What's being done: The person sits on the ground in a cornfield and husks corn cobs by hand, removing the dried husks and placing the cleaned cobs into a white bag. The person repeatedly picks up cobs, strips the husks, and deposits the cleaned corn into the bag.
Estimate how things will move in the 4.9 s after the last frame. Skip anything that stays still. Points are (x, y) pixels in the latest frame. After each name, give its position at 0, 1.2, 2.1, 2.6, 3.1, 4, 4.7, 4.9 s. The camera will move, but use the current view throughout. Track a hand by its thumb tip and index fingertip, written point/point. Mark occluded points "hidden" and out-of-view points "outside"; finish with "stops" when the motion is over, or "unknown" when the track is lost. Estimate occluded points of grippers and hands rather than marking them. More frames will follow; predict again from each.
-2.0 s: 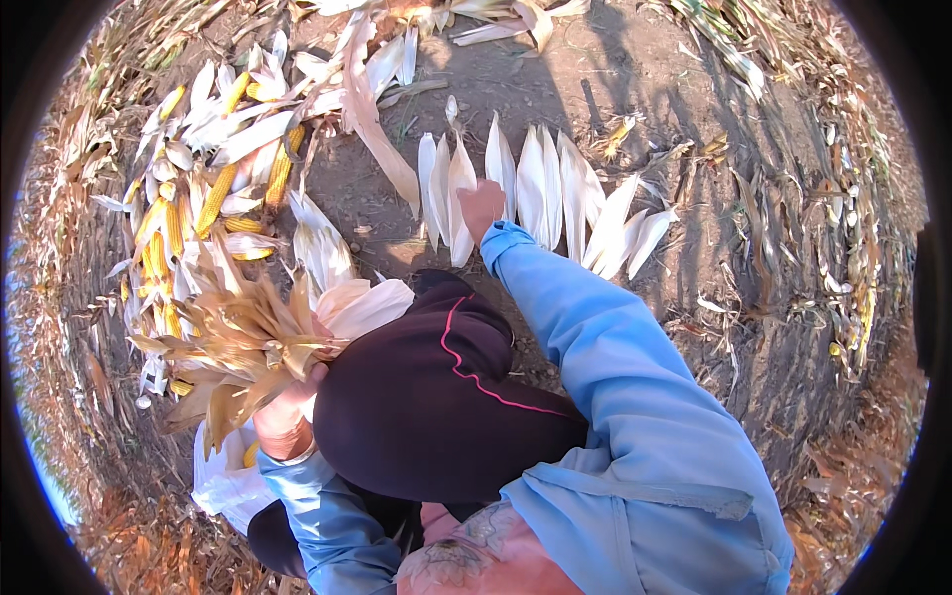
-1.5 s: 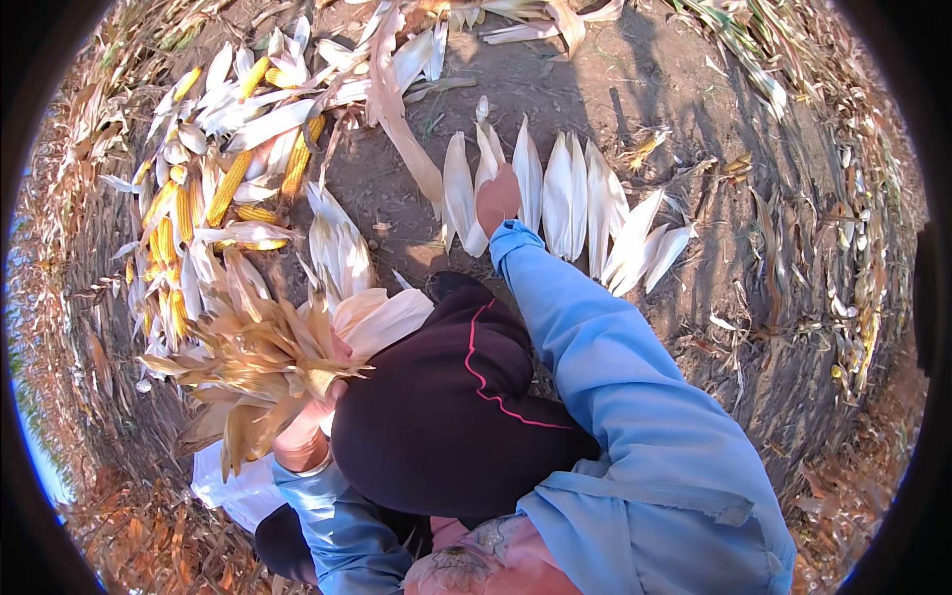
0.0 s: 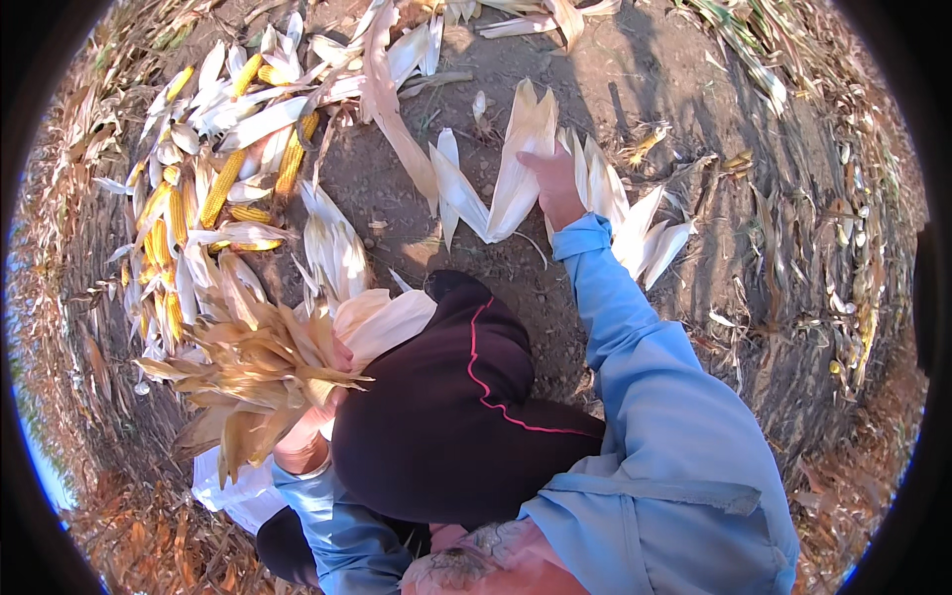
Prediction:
large bundle of dried corn husks: (297, 357) (293, 354) (307, 297) (318, 264) (327, 238) (293, 249) (300, 256) (307, 263)
small bunch of pale husk leaves: (521, 161) (457, 197) hidden hidden hidden hidden hidden hidden
left hand: (316, 404)/(319, 348) (346, 388)/(336, 376) (342, 317)/(335, 285) (349, 294)/(336, 248) (358, 253)/(354, 236) (302, 241)/(282, 207) (335, 279)/(308, 236) (355, 343)/(333, 227)
right hand: (515, 152)/(520, 135) (458, 183)/(462, 176) (332, 262)/(308, 225) (328, 248)/(300, 214) (284, 265)/(274, 222) (358, 318)/(301, 197) (375, 325)/(346, 250) (375, 324)/(350, 259)

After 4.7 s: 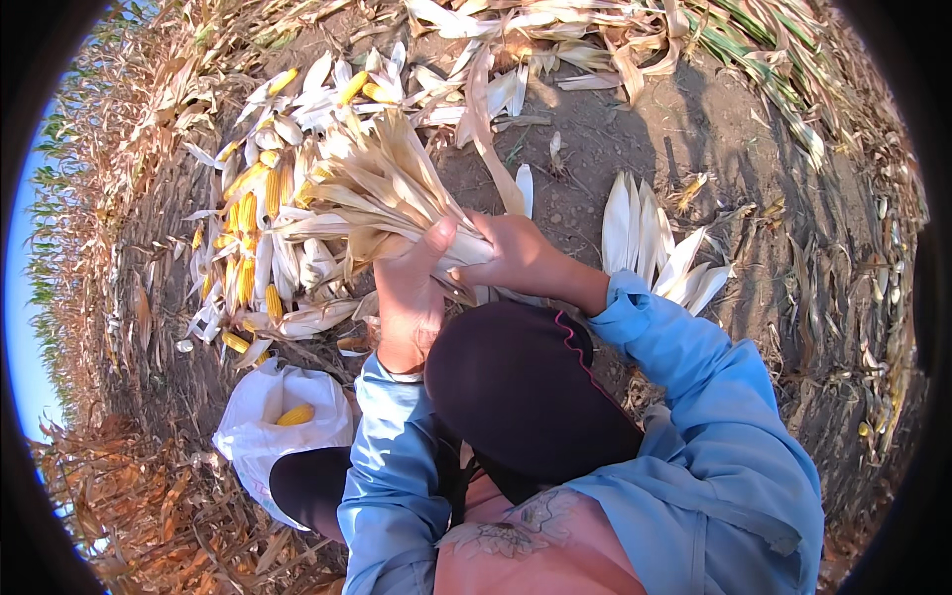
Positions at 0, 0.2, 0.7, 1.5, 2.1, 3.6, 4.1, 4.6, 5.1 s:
large bundle of dried corn husks: (416, 211) (423, 215) (437, 210) (432, 194) (434, 219) (446, 230) (443, 235) stops
bunch of white husk leaves: (654, 245) (654, 245) (654, 245) (654, 245) (654, 245) (635, 231) (627, 239) (624, 244) (644, 236)
left hand: (447, 224)/(427, 198) (457, 261)/(449, 193) (481, 251)/(492, 206) (457, 200)/(455, 181) (462, 227)/(456, 219) (476, 246)/(468, 234) (470, 247)/(463, 238) (464, 253)/(456, 237) (464, 252)/(455, 235)
right hand: (461, 279)/(447, 221) (462, 277)/(448, 230) (458, 271)/(444, 214) (461, 276)/(452, 233) (542, 247)/(552, 231) (637, 262)/(644, 253) (620, 267)/(647, 240) (628, 266)/(641, 254) (645, 258)/(651, 249)

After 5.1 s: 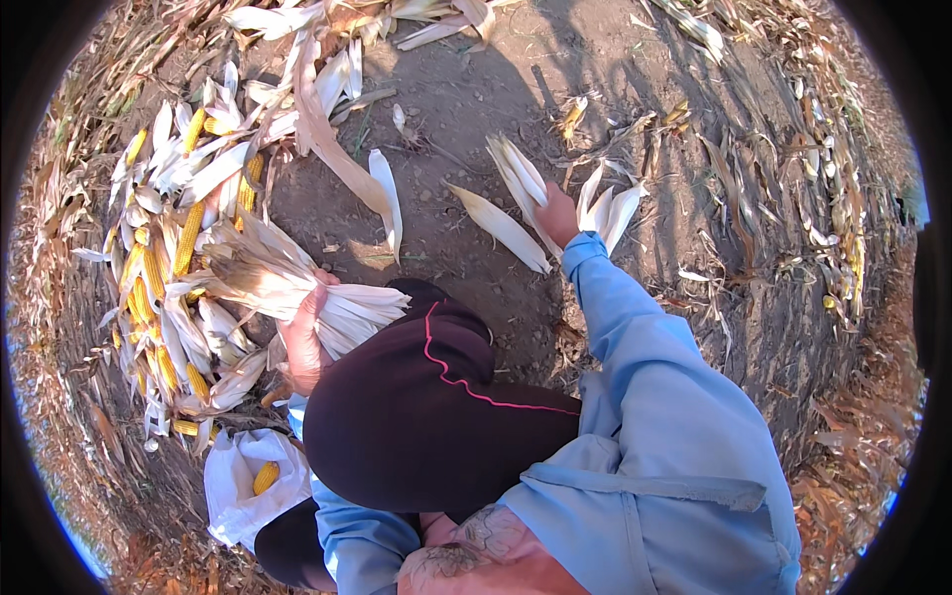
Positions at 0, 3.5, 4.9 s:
large bundle of dried corn husks: (290, 286) (284, 293) (157, 473)
bunch of white husk leaves: (528, 186) (619, 210) hidden
left hand: (321, 292)/(310, 271) (307, 295)/(300, 279) (214, 517)/(148, 462)
right hand: (539, 204)/(544, 192) (611, 217)/(616, 208) (200, 477)/(156, 438)

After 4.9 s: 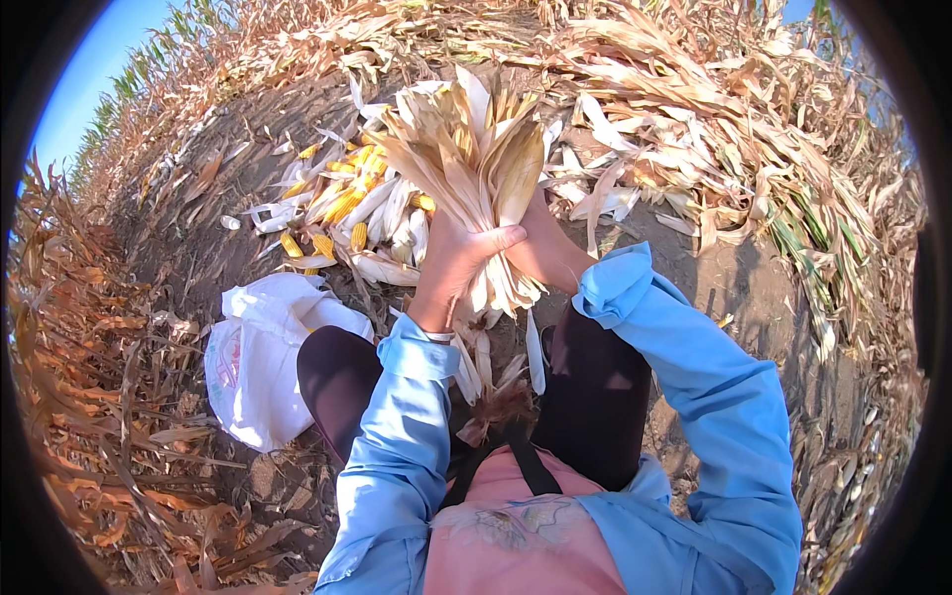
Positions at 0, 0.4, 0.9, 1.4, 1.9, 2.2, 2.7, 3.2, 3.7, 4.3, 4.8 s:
large bundle of dried corn husks: (476, 186) (403, 244) (449, 328) (417, 341) (423, 382) (391, 406) (407, 435) (463, 477) (459, 444) (458, 435) (461, 413)
left hand: (523, 229)/(500, 177) (427, 252)/(421, 223) (457, 344)/(470, 319) (465, 363)/(437, 331) (471, 388)/(455, 368) (474, 422)/(449, 382) (460, 413)/(447, 355) (468, 433)/(480, 396) (452, 361)/(466, 356) (446, 365)/(467, 339) (412, 385)/(464, 318)
right hand: (471, 225)/(469, 186) (447, 282)/(442, 215) (464, 414)/(496, 323) (477, 391)/(477, 337) (480, 432)/(474, 348) (449, 436)/(461, 350) (455, 422)/(448, 359) (467, 403)/(454, 360) (467, 382)/(446, 350) (477, 371)/(446, 344) (474, 296)/(451, 274)

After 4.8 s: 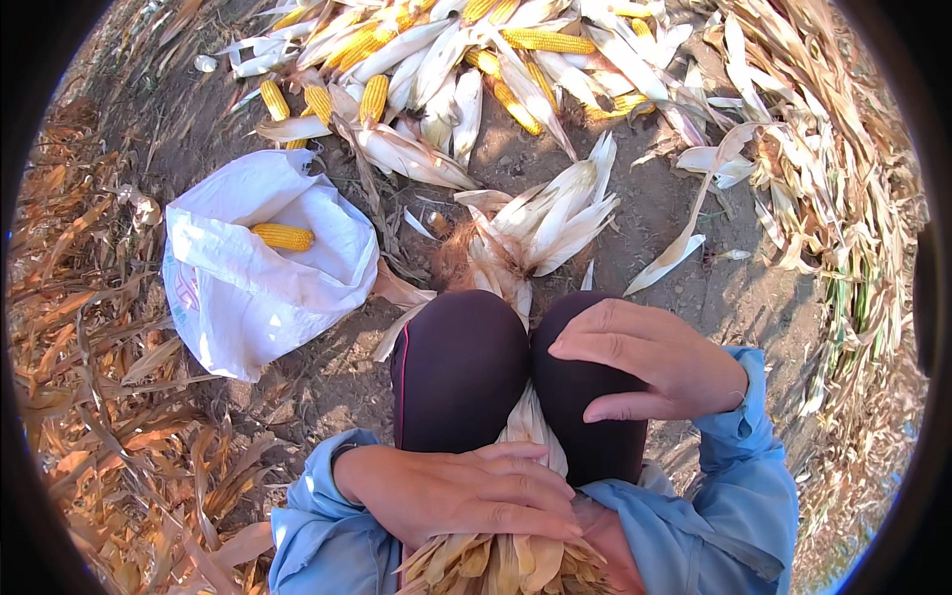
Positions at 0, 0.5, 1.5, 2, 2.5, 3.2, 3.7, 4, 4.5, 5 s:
ragged corn husk with brown stem: (565, 232) (563, 236) (644, 231) (688, 240) (678, 231) stops
whole white corn husk: (562, 190) (562, 190) (562, 190) (562, 190) (562, 184) (549, 140) (533, 175) (537, 179) (538, 229) (538, 229)
long strip of corn husk: hidden hidden hidden hidden hidden hidden hidden hidden (475, 163) (518, 166)
torn piece of white husk leaf: hidden hidden hidden hidden hidden hidden hidden hidden (657, 176) (692, 284)
left hand: (479, 574)/(577, 525) (445, 547)/(545, 481) (448, 263)/(455, 241) (464, 256)/(468, 239) (474, 245)/(480, 231) (553, 181)/(559, 182) (524, 178)/(527, 162) (524, 181)/(526, 165) (479, 156)/(483, 144) (514, 171)/(517, 161)
right hand: (588, 419)/(561, 350) (588, 210)/(592, 210) (657, 241)/(654, 238) (686, 281)/(701, 284) (577, 189)/(574, 191) (541, 212)/(547, 186) (536, 180)/(537, 158) (537, 177)/(534, 151) (646, 199)/(653, 191) (517, 179)/(523, 173)

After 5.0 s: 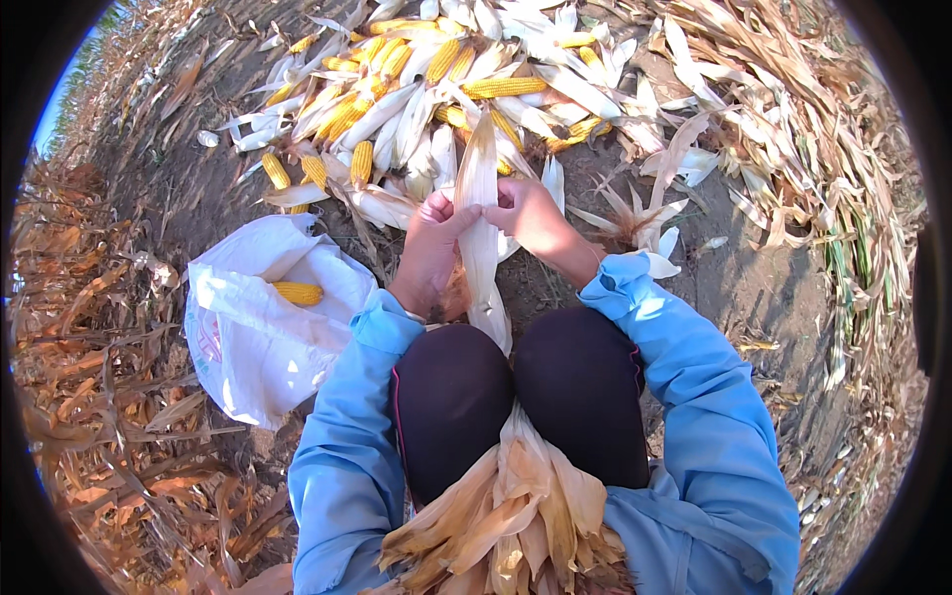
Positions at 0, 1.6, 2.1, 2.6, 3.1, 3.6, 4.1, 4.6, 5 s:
long strip of corn husk: (478, 201) (465, 206) (490, 221) (495, 203) (478, 203) (485, 225) (478, 224) (481, 212) (484, 220)
left hand: (474, 205)/(475, 196) (452, 199)/(477, 205) (477, 229)/(477, 217) (479, 222)/(492, 206) (470, 201)/(477, 203) (493, 227)/(500, 228) (477, 217)/(489, 228) (470, 215)/(469, 209) (480, 225)/(475, 215)
right hand: (479, 211)/(486, 207) (485, 212)/(494, 185) (505, 218)/(490, 218) (495, 191)/(483, 207) (496, 194)/(490, 185) (497, 216)/(485, 214) (487, 208)/(487, 208) (483, 201)/(484, 206) (489, 202)/(487, 215)

